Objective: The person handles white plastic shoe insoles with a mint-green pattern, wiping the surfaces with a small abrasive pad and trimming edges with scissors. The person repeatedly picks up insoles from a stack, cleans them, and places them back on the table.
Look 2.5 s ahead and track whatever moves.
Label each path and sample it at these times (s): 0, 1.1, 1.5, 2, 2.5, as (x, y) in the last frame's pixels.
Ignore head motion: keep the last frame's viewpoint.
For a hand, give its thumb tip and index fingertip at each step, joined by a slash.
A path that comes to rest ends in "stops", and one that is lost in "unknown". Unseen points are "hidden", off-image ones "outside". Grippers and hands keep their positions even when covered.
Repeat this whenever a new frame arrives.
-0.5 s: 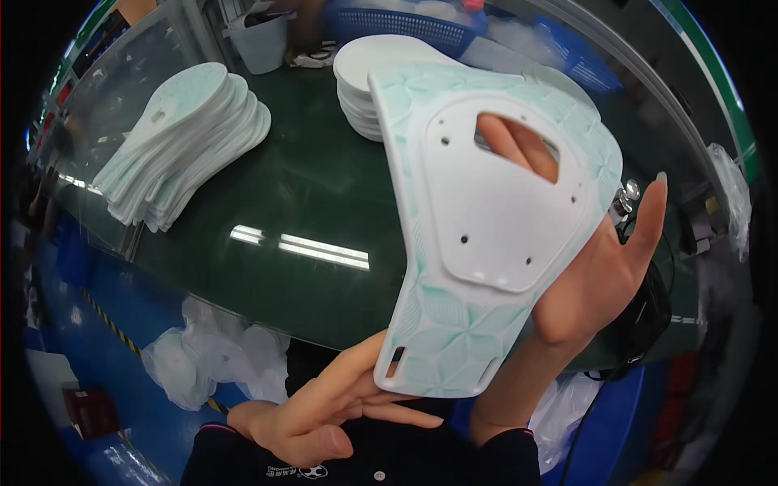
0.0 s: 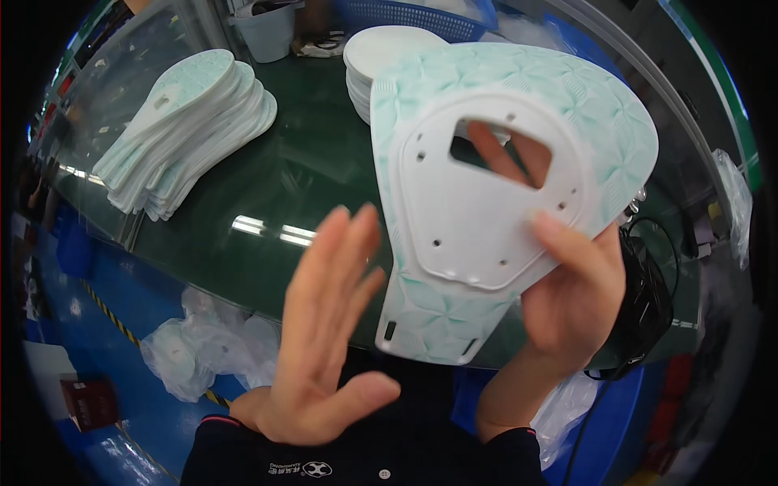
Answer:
white plastic panel with mint-green pattern and cutout: (492, 200) (413, 321) (455, 243) (503, 208) (480, 209)
left hand: (400, 388)/(323, 214) (226, 285)/(291, 237) (312, 303)/(313, 200) (414, 432)/(425, 308) (396, 400)/(417, 349)
right hand: (566, 208)/(535, 119) (479, 376)/(447, 310) (591, 277)/(512, 205) (670, 172)/(523, 115) (623, 162)/(498, 106)

